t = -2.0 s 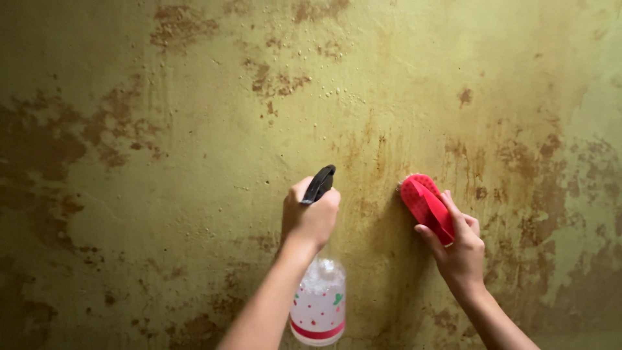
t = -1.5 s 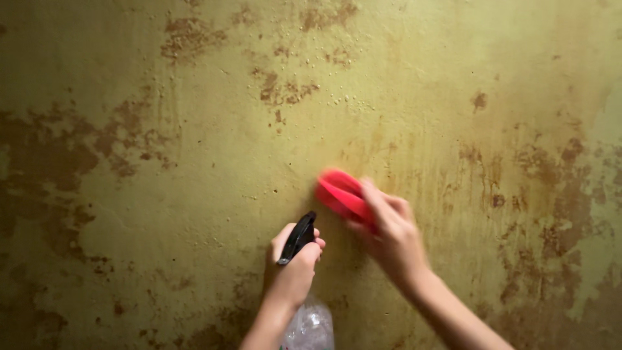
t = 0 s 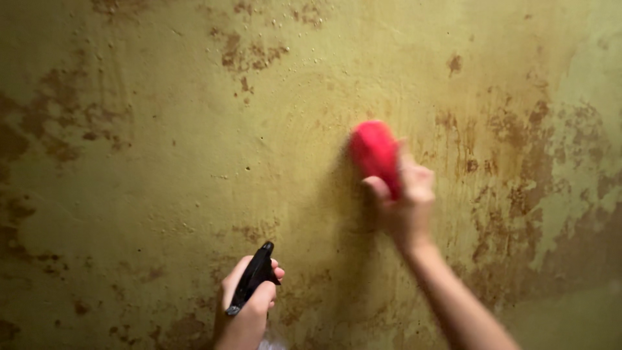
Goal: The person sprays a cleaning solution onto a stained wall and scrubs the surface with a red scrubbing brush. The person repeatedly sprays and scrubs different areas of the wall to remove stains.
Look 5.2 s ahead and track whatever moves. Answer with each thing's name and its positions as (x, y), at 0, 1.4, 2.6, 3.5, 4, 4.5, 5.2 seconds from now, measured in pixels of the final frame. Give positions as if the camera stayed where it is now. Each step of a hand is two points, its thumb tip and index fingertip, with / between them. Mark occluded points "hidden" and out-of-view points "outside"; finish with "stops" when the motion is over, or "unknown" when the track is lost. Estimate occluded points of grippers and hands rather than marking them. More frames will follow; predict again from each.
clear spray bottle with black trigger: (267, 338) outside outside outside outside outside outside
red scrubbing brush: (377, 157) (391, 266) (253, 284) (302, 295) (338, 274) (411, 280) (524, 309)
left hand: (269, 285)/(275, 266) (269, 349)/(278, 323) (158, 346)/(170, 322) (167, 346)/(175, 326) (188, 341)/(200, 321) outside outside
right hand: (371, 183)/(395, 150) (381, 280)/(404, 245) (274, 287)/(252, 272) (308, 303)/(306, 291) (340, 297)/(338, 275) (406, 311)/(429, 285) (502, 319)/(559, 308)

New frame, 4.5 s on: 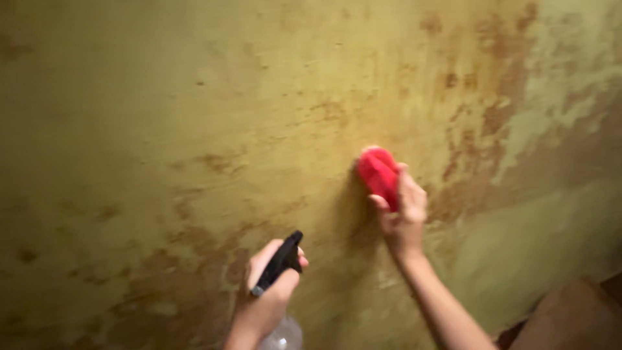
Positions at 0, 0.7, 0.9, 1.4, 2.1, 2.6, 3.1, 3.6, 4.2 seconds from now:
clear spray bottle with black trigger: (282, 326) (369, 305) (379, 304) (400, 314) (350, 335) (343, 324) (338, 320) (334, 323) (337, 312)
red scrubbing brush: (380, 177) (478, 193) (477, 194) (469, 202) (454, 204) (384, 204) (392, 237) (407, 195) (399, 235)
left hand: (289, 272)/(296, 261) (384, 249)/(382, 245) (394, 251)/(392, 249) (409, 258)/(404, 248) (352, 286)/(351, 265) (343, 282)/(342, 261) (336, 279)/(335, 259) (330, 281)/(330, 261) (332, 272)/(332, 253)
right hand: (374, 206)/(397, 179) (458, 204)/(508, 189) (457, 205)/(506, 189) (449, 214)/(495, 197) (430, 221)/(460, 203) (392, 221)/(409, 203) (389, 226)/(412, 206) (393, 221)/(420, 199) (412, 231)/(425, 214)

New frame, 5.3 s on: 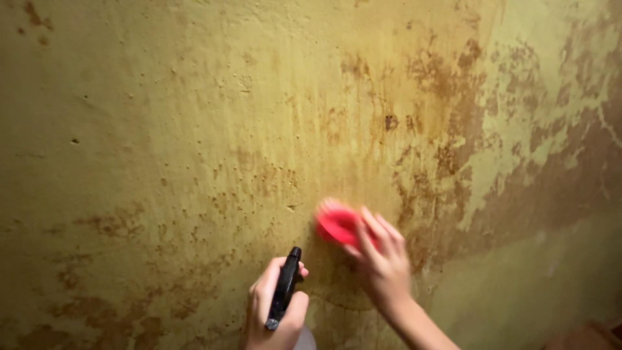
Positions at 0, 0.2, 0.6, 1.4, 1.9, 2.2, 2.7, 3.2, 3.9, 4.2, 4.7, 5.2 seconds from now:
clear spray bottle with black trigger: (299, 332) (291, 323) (300, 267) (348, 220) (326, 266) (305, 272) (308, 255) (305, 262) (286, 250) (276, 232) (265, 221) (242, 242)
red scrubbing brush: (344, 226) (396, 154) (385, 186) (396, 184) (386, 131) (407, 103) (459, 99) (427, 85) (389, 41) (401, 3) (406, 38) (375, 8)
left hand: (297, 294)/(299, 271) (296, 290)/(298, 264) (313, 190)/(313, 185) (365, 149)/(362, 149) (343, 195)/(342, 188) (324, 198)/(324, 191) (319, 193)/(321, 187) (320, 191)/(322, 183) (303, 171)/(304, 167) (290, 155)/(291, 151) (278, 149)/(279, 147) (266, 171)/(257, 161)
right hand: (352, 232)/(365, 204) (385, 184)/(412, 146) (387, 209)/(405, 173) (390, 205)/(423, 171) (392, 147)/(428, 108) (407, 132)/(450, 97) (437, 123)/(487, 79) (425, 108)/(467, 69) (394, 79)/(418, 33) (396, 55)/outside (396, 60)/outside (374, 54)/outside

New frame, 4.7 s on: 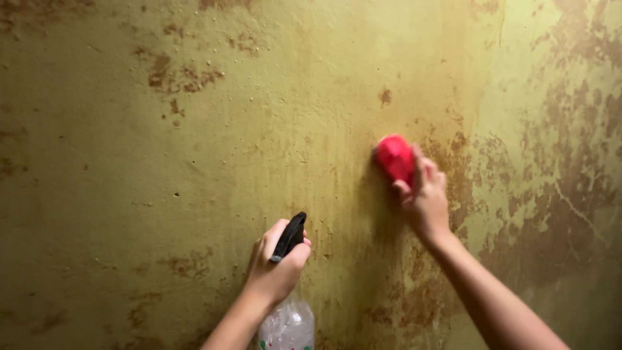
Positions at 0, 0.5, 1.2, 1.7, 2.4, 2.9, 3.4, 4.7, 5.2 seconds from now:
clear spray bottle with black trigger: (288, 306) (263, 328) (265, 323) outside outside outside outside outside outside
red scrubbing brush: (398, 162) (374, 144) (333, 154) (309, 226) (302, 210) (320, 275) (338, 288) (426, 315) (431, 329)
left hand: (303, 243)/(302, 241) (290, 261)/(282, 252) (281, 263)/(276, 250) (266, 287)/(268, 270) (233, 320)/(239, 306) (235, 333)/(238, 317) outside outside/(377, 347) outside
right hand: (392, 176)/(411, 138) (375, 173)/(385, 139) (343, 186)/(344, 151) (329, 235)/(323, 212) (320, 240)/(311, 214) (334, 285)/(325, 260) (349, 315)/(344, 287) (425, 330)/(445, 300) outside/(456, 324)

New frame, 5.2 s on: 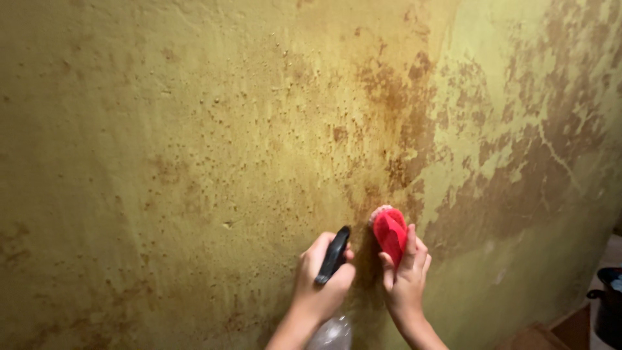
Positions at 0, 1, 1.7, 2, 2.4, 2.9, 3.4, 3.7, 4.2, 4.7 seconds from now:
clear spray bottle with black trigger: (331, 323) (357, 254) (365, 213) (360, 192) (342, 226) (335, 217) (326, 212) (327, 210) (311, 203) (282, 202)
red scrubbing brush: (390, 234) (401, 229) (409, 221) (405, 194) (451, 61) (425, 78) (432, 94) (398, 85) (425, 45) (356, 31)
left hand: (345, 264)/(344, 255) (375, 186)/(374, 184) (378, 140)/(377, 146) (375, 120)/(374, 129) (369, 162)/(366, 157) (360, 149)/(352, 151) (348, 146)/(344, 148) (346, 145)/(344, 148) (329, 133)/(329, 131) (298, 135)/(302, 129)
right hand: (383, 256)/(415, 228) (387, 247)/(428, 223) (395, 238)/(434, 211) (393, 214)/(433, 184) (437, 93)/(458, 73) (419, 108)/(437, 82) (420, 108)/(453, 63) (400, 100)/(422, 61) (404, 78)/(434, 29) (367, 71)/(382, 22)

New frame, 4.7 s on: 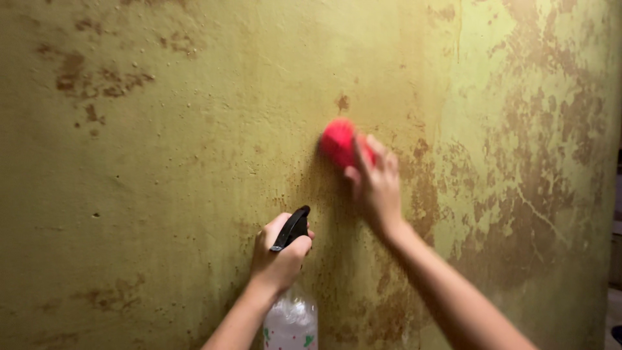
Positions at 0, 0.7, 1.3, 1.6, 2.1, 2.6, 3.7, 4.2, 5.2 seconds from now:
clear spray bottle with black trigger: (292, 299) (293, 336) outside outside outside outside outside outside outside
red scrubbing brush: (345, 147) (392, 192) (432, 250) (421, 269) (420, 242) (394, 247) (409, 306) outside (359, 328)
left hand: (304, 236)/(307, 229) (306, 268)/(308, 261) (337, 297)/(337, 287) (344, 309)/(345, 298) (348, 322)/(348, 310) (344, 336)/(344, 324) outside outside outside
right hand: (357, 174)/(365, 142) (387, 221)/(402, 202) (421, 264)/(434, 242) (412, 274)/(428, 248) (408, 264)/(427, 238) (395, 274)/(411, 253) (399, 336)/(420, 318) outside (349, 348)/(358, 331)

